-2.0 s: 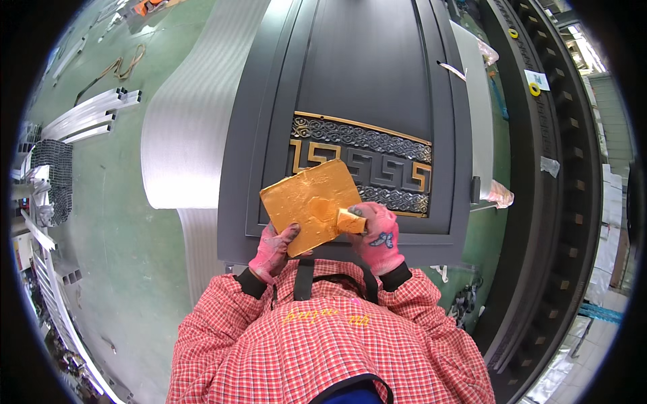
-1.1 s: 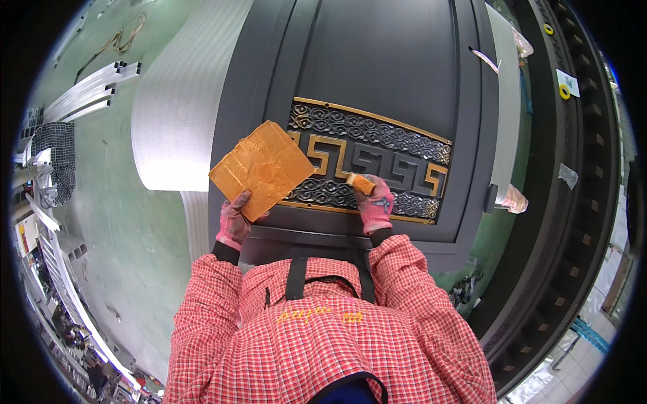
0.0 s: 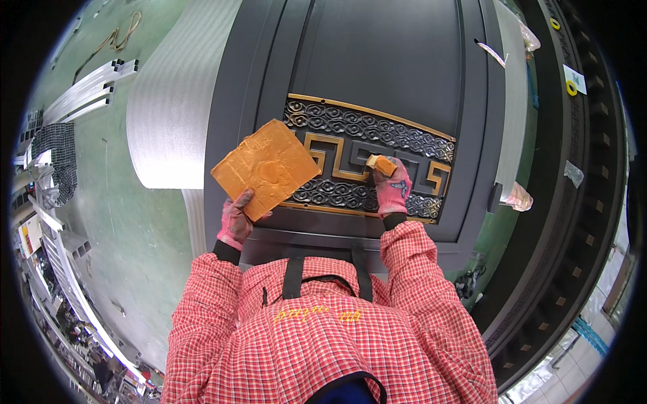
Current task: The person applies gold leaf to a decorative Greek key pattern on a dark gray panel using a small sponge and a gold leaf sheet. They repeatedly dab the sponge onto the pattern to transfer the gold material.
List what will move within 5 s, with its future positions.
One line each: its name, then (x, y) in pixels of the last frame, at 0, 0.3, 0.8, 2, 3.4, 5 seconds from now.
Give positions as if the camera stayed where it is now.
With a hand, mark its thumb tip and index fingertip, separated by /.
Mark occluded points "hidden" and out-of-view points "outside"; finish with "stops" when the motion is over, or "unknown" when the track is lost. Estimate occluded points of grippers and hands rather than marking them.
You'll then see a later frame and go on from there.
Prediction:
gold-coated rectangular sheet: (265, 170) (266, 170) (267, 171) (293, 171) (272, 167) hidden
small gold-stained sponge: (381, 165) (376, 180) (368, 166) (360, 178) (371, 161) (402, 156)
left hand: (249, 191)/(249, 181) (249, 191)/(251, 181) (251, 191)/(254, 183) (277, 191)/(279, 180) (257, 186)/(258, 178) unknown
right hand: (375, 167)/(385, 161) (369, 182)/(376, 177) (362, 173)/(372, 161) (353, 183)/(362, 167) (364, 165)/(372, 154) (393, 156)/(405, 152)

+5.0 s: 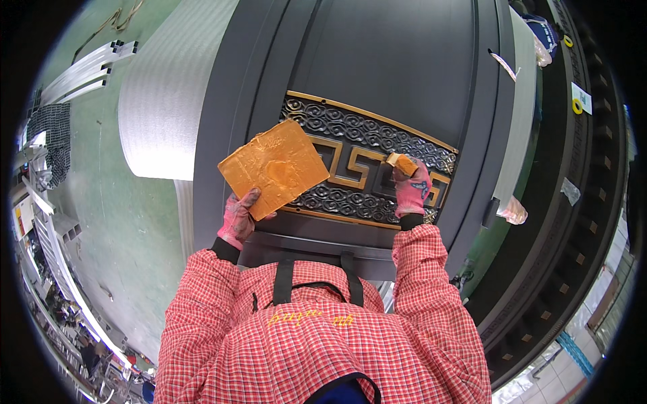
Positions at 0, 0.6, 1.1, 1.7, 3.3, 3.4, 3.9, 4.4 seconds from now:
gold-coated rectangular sheet: hidden (278, 169) (279, 171) (285, 173) (333, 193) (335, 192) (315, 179) (312, 178)
small gold-stained sponge: (402, 164) (389, 182) (391, 166) (389, 192) (373, 218) (363, 222) (414, 189) (410, 203)
right hand: (393, 163)/(406, 160) (384, 184)/(391, 178) (386, 171)/(393, 165) (383, 197)/(391, 189) (366, 223)/(376, 210) (362, 224)/(373, 212) (407, 188)/(416, 185) (403, 200)/(409, 198)

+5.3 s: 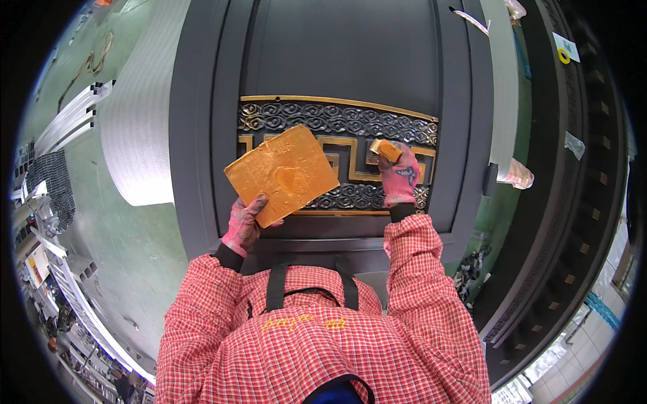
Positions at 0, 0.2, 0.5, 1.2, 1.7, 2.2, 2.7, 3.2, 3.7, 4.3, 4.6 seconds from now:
gold-coated rectangular sheet: (281, 175) (279, 174) (281, 174) (302, 174) (295, 171) (292, 170) (292, 171) (294, 172) (295, 173) (301, 182) (298, 202)
small gold-stained sponge: (385, 149) (380, 146) (383, 164) (333, 184) (397, 158) (388, 148) (410, 150) (406, 148) (407, 154) (414, 188) (412, 214)
left hand: (263, 195)/(264, 186) (261, 195)/(263, 185) (262, 194)/(264, 185) (285, 193)/(286, 181) (276, 191)/(277, 181) (273, 191)/(272, 181) (274, 191)/(274, 181) (276, 191)/(275, 181) (277, 191)/(276, 181) (279, 204)/(280, 190) (276, 223)/(278, 209)
right hand: (378, 151)/(391, 146) (373, 150)/(383, 143) (376, 169)/(384, 159) (335, 193)/(337, 171) (386, 164)/(399, 154) (386, 154)/(395, 141) (404, 151)/(417, 145) (400, 152)/(412, 143) (404, 161)/(412, 148) (403, 193)/(420, 180) (400, 219)/(416, 205)

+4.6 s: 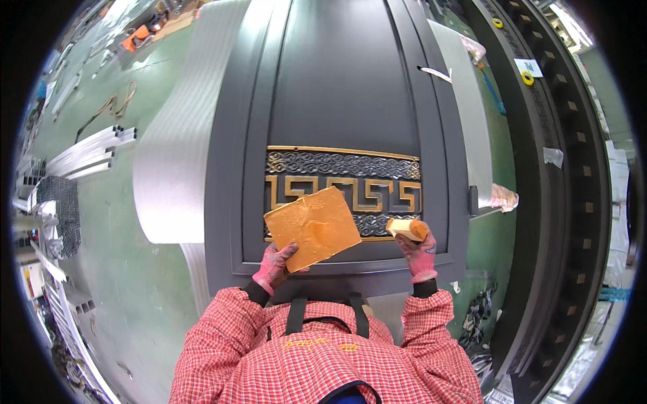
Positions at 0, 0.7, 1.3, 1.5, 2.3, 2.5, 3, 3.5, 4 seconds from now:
gold-coated rectangular sheet: (312, 227) (351, 260) (341, 265) (329, 266) (304, 272) (306, 271) (307, 273) stops
small gold-stained sponge: (406, 229) (422, 237) (378, 259) (376, 257) (394, 186) (394, 197) (393, 189) (395, 201) (410, 204)
left hand: (295, 243)/(296, 235) (341, 284)/(335, 272) (338, 288)/(331, 275) (326, 289)/(319, 277) (301, 300)/(295, 288) (304, 298)/(297, 288) (305, 300)/(298, 290) stops
right hand: (397, 235)/(409, 221) (414, 248)/(420, 230) (380, 269)/(378, 252) (377, 262)/(376, 244) (393, 194)/(395, 183) (394, 205)/(394, 193) (393, 197)/(395, 186) (394, 206)/(396, 195) (409, 208)/(412, 197)

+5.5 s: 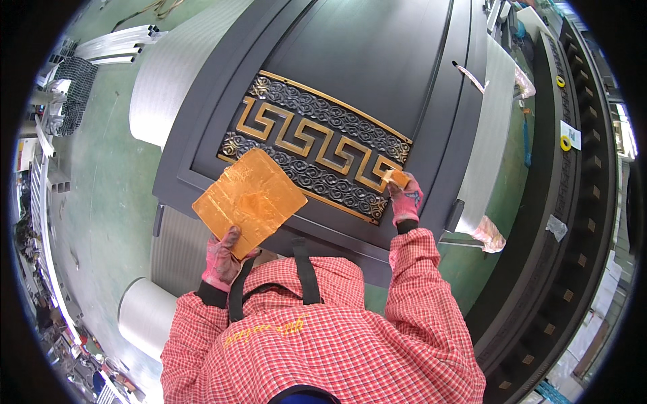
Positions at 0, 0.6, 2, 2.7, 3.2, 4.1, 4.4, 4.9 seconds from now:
gold-coated rectangular sheet: (250, 203) (245, 204) (251, 206) (255, 207) (254, 208) (278, 201) (274, 203) (244, 197)
small gold-stained sponge: (396, 179) (384, 165) (387, 177) (388, 188) (382, 183) (312, 216) (308, 224) (339, 176)
left hand: (235, 228)/(234, 214) (232, 230)/(233, 218) (238, 233)/(237, 220) (241, 234)/(239, 221) (240, 235)/(239, 221) (263, 226)/(264, 212) (259, 227)/(260, 214) (231, 220)/(233, 210)
right hand: (389, 182)/(396, 176) (386, 169)/(391, 158) (390, 176)/(388, 164) (393, 184)/(392, 175) (384, 187)/(383, 175) (314, 227)/(317, 203) (312, 231)/(309, 209) (330, 183)/(340, 167)

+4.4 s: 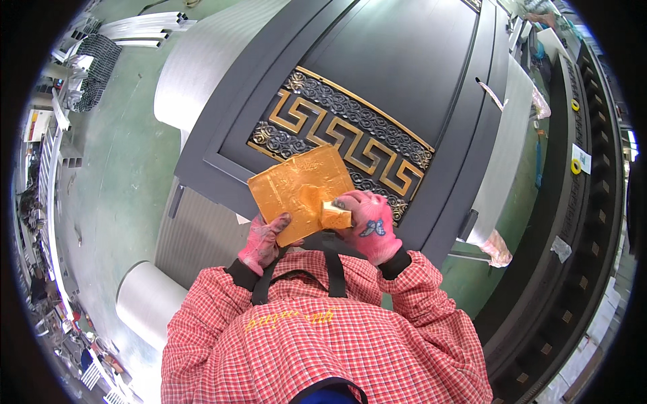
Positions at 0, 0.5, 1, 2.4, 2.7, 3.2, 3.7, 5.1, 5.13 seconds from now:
gold-coated rectangular sheet: (302, 193) (271, 186) (230, 161) (230, 151) (230, 152) (231, 151) (229, 152) (249, 157) (247, 159)
small gold-stained sponge: (336, 216) (369, 174) (314, 116) (315, 101) (319, 99) (329, 102) (328, 105) (303, 133) (310, 125)
left hand: (286, 215)/(287, 203) (256, 206)/(258, 197) (216, 181)/(217, 174) (216, 169)/(218, 162) (215, 170)/(217, 163) (215, 170)/(217, 164) (215, 169)/(216, 162) (235, 176)/(236, 169) (233, 177)/(234, 170)
right hand: (338, 223)/(339, 202) (359, 179)/(371, 166) (310, 123)/(316, 110) (315, 106)/(317, 92) (319, 105)/(319, 92) (334, 108)/(325, 94) (333, 109)/(323, 96) (296, 147)/(295, 130) (304, 138)/(305, 122)

